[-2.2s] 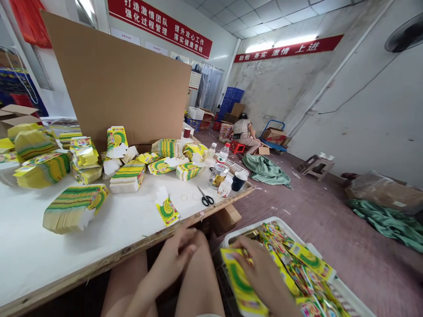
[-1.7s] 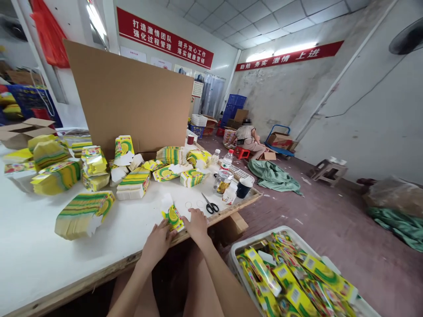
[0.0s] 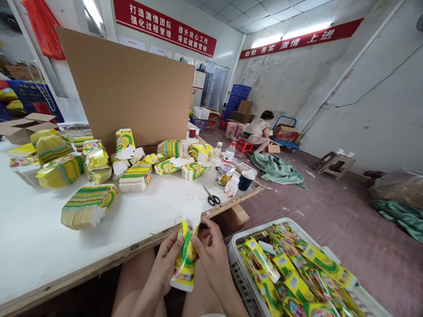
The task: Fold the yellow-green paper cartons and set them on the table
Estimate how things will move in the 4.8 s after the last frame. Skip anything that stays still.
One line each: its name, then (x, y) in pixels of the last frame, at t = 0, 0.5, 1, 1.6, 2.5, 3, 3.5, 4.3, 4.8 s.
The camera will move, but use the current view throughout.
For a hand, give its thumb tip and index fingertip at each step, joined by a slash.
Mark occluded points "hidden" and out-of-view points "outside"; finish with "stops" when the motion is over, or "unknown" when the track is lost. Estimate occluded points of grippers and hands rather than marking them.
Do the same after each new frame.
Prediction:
yellow-green paper carton: (186, 255) (198, 258) (207, 276) (204, 264) (200, 262) (220, 280) hidden hidden hidden
stack of flat yellow-green cartons: (89, 206) (89, 206) (89, 206) (89, 206) (89, 206) (89, 206) (89, 206) (134, 209) (145, 209)
left hand: (184, 236)/(188, 231) (192, 248)/(186, 221) (201, 271)/(203, 249) (200, 259)/(201, 234) (200, 257)/(200, 233) (211, 266)/(211, 238) (136, 212)/(129, 199) (124, 228)/(124, 207) (142, 219)/(135, 195)
right hand: (196, 235)/(200, 220) (208, 244)/(209, 224) (214, 250)/(211, 257) (212, 252)/(206, 237) (205, 251)/(202, 233) (227, 250)/(223, 253) (222, 262)/(220, 256) (162, 240)/(169, 202) (148, 221)/(160, 195)

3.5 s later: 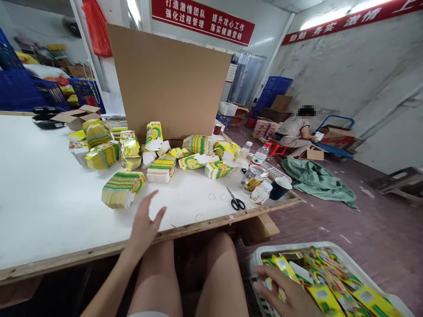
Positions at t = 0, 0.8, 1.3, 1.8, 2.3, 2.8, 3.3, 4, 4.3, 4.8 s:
stack of flat yellow-green cartons: (123, 189) (160, 199) (169, 201) (187, 195) (187, 194) (187, 196) (189, 203) (189, 200) stops
black-handled scissors: (235, 201) (235, 201) (235, 201) (235, 201) (232, 198) (206, 199) (191, 214) (197, 207) (226, 193) (233, 197)
left hand: (163, 202)/(157, 189) (151, 215)/(152, 195) (166, 210)/(163, 186) (183, 214)/(178, 192) (175, 200)/(177, 190) (189, 186)/(188, 185) (190, 188)/(191, 184) (187, 182)/(188, 178) (187, 180)/(188, 176) (180, 178)/(179, 174)
right hand: (249, 275)/(245, 267) (185, 235)/(195, 199) (171, 212)/(184, 189) (207, 189)/(208, 187) (234, 198)/(237, 196) (207, 201)/(202, 207) (198, 204)/(186, 222) (202, 199)/(192, 215) (226, 192)/(228, 192) (200, 206)/(187, 201)

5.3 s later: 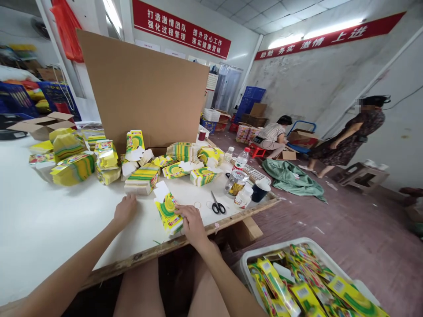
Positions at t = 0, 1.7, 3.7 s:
stack of flat yellow-green cartons: (169, 212) (182, 214) (182, 214)
white plastic basket of cartons: (309, 285) (309, 285) outside
left hand: (140, 201)/(139, 195) (204, 241)/(204, 220) unknown
right hand: (185, 219)/(172, 213) outside outside

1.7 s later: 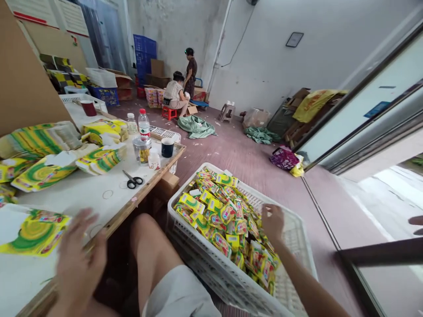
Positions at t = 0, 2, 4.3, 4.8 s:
stack of flat yellow-green cartons: (34, 232) (34, 232) (34, 232) (45, 243)
white plastic basket of cartons: (237, 233) (243, 206) (149, 251) (149, 251)
right hand: (261, 204)/(261, 202) (290, 226)/(293, 227) unknown

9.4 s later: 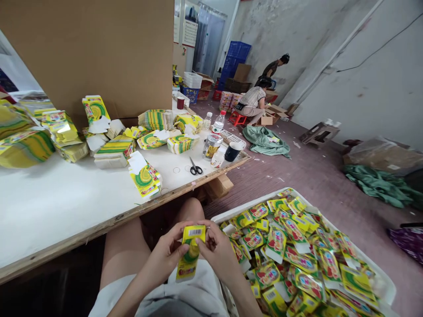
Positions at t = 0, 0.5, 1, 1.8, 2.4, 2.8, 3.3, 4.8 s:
yellow-green paper carton: hidden hidden (142, 173) (183, 229) (181, 225) (187, 223) (190, 246) (242, 228)
left hand: (192, 245)/(196, 224) (197, 243)/(197, 221) (151, 193)/(155, 186) (176, 227)/(190, 211) (182, 227)/(189, 224) (183, 227)/(175, 209) (189, 244)/(187, 212) (160, 192)/(152, 175)
right hand: (197, 240)/(195, 225) (201, 232)/(197, 224) (213, 227)/(212, 224) (193, 231)/(190, 231) (191, 234)/(188, 231) (193, 231)/(197, 217) (199, 228)/(196, 226) (229, 223)/(233, 215)

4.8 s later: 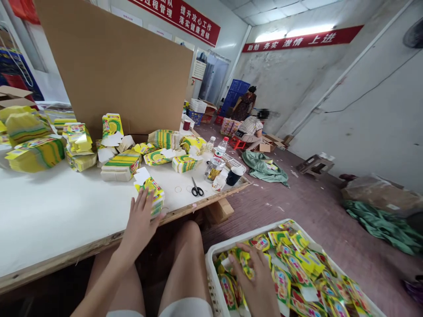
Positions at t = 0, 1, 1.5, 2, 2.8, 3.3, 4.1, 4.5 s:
yellow-green paper carton: (148, 188) (147, 188) (147, 191) (195, 235) (193, 258) (191, 255) (186, 264) (192, 258)
left hand: (163, 211)/(157, 193) (150, 200)/(153, 200) (151, 202)/(153, 202) (178, 269)/(192, 261) (185, 264)/(203, 248) (188, 256)/(199, 243) (189, 253)/(197, 254) (190, 255)/(186, 229)
right hand: (231, 255)/(235, 245) (193, 258)/(189, 255) (190, 260)/(187, 257) (208, 249)/(198, 242) (199, 261)/(197, 258) (197, 258)/(198, 255) (199, 254)/(201, 244) (201, 253)/(203, 236)

